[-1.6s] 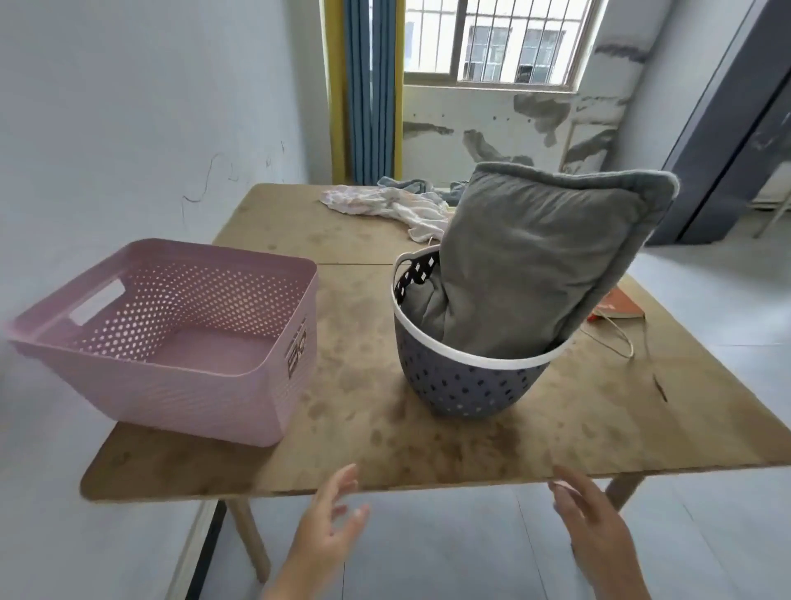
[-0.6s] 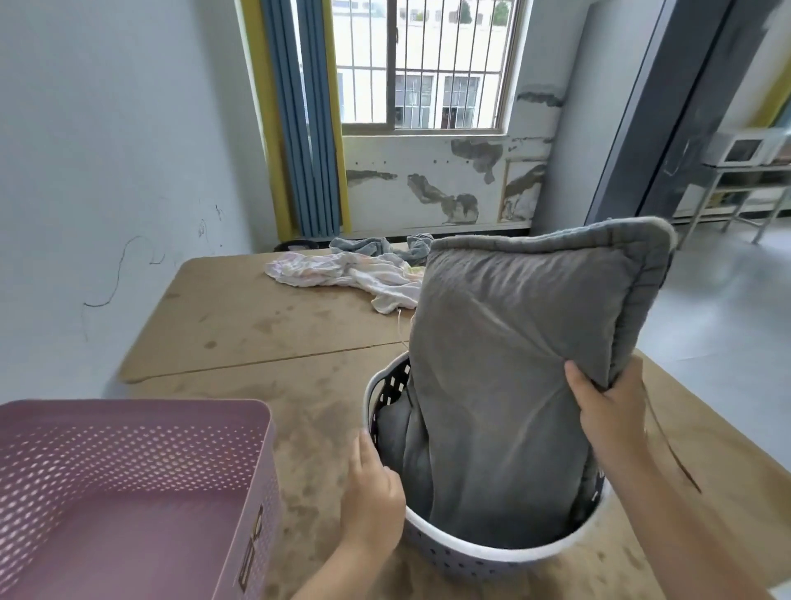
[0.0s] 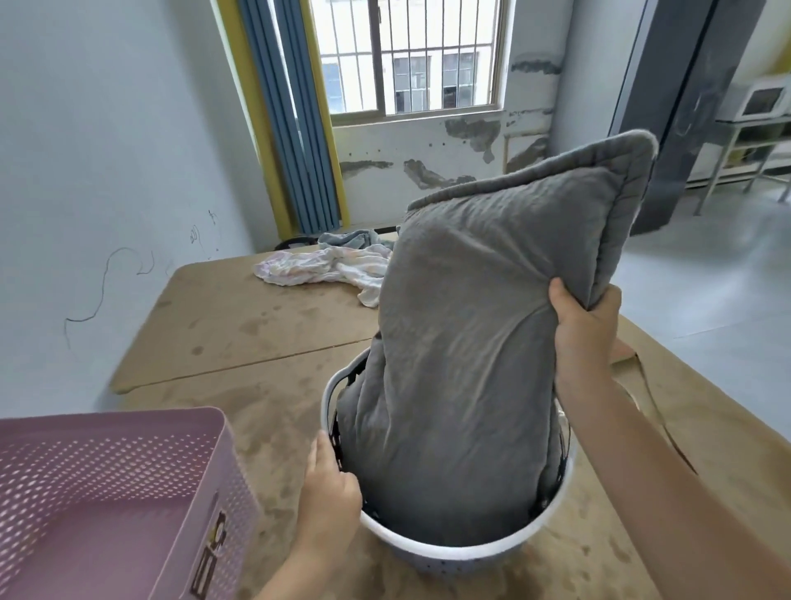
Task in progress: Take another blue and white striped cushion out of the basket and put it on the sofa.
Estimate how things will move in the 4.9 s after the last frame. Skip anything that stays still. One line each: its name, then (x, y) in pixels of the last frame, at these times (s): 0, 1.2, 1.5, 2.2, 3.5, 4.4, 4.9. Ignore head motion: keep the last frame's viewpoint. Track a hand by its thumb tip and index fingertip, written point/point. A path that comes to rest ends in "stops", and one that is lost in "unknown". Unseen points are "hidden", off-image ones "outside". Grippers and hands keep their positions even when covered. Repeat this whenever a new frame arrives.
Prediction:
blue and white wavy-striped cushion with grey back: (476, 353) (683, 118) (584, 322) (463, 414) (517, 429) hidden hidden
left hand: (337, 477)/(324, 420) (548, 66)/(575, 59) (496, 197)/(519, 198) (430, 371)/(381, 346) (523, 303)/(362, 422) unknown
right hand: (554, 277)/(577, 291) outside (630, 118)/(669, 141) (491, 345)/(468, 291) (547, 230)/(540, 236) unknown

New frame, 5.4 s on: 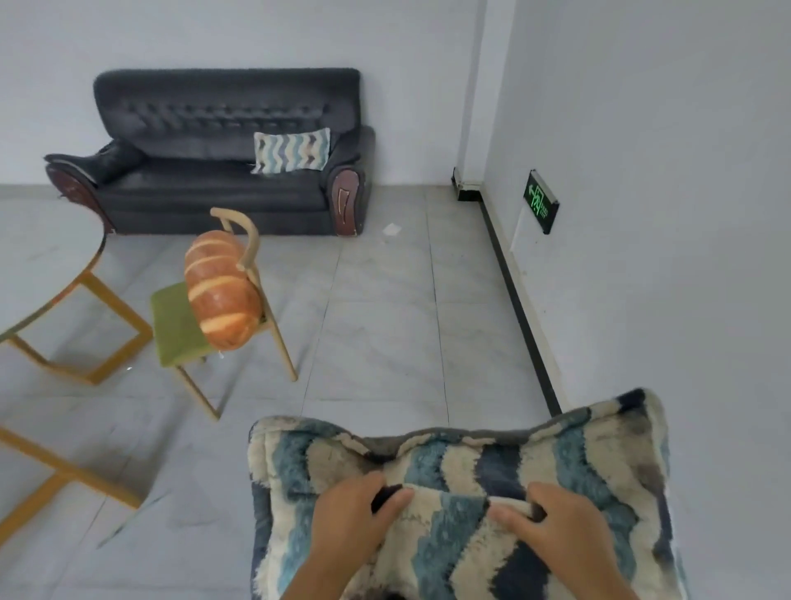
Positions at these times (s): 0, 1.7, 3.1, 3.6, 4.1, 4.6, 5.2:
blue and white wavy-striped cushion with grey back: (457, 532) (273, 139) (188, 102) (203, 124) (212, 149) (213, 149) (186, 136)
left hand: (413, 478)/(376, 505) (245, 145)/(246, 160) (179, 103)/(172, 105) (195, 118)/(190, 129) (199, 144)/(192, 146) (187, 144)/(185, 146) (173, 131)/(169, 136)
right hand: (485, 520)/(542, 525) (274, 124)/(286, 120) (190, 97)/(205, 106) (206, 118)/(212, 126) (230, 151)/(245, 149) (235, 145)/(242, 147) (192, 129)/(198, 129)

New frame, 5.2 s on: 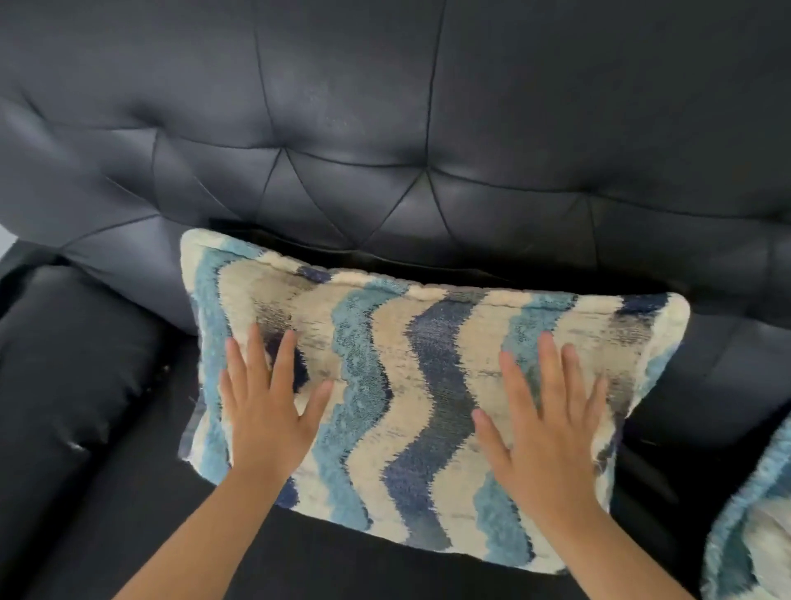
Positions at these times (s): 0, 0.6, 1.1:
left hand: (336, 370)/(295, 333) (324, 476)/(263, 428) (349, 553)/(325, 485)
right hand: (482, 393)/(505, 345) (422, 505)/(426, 440) (442, 557)/(455, 487)

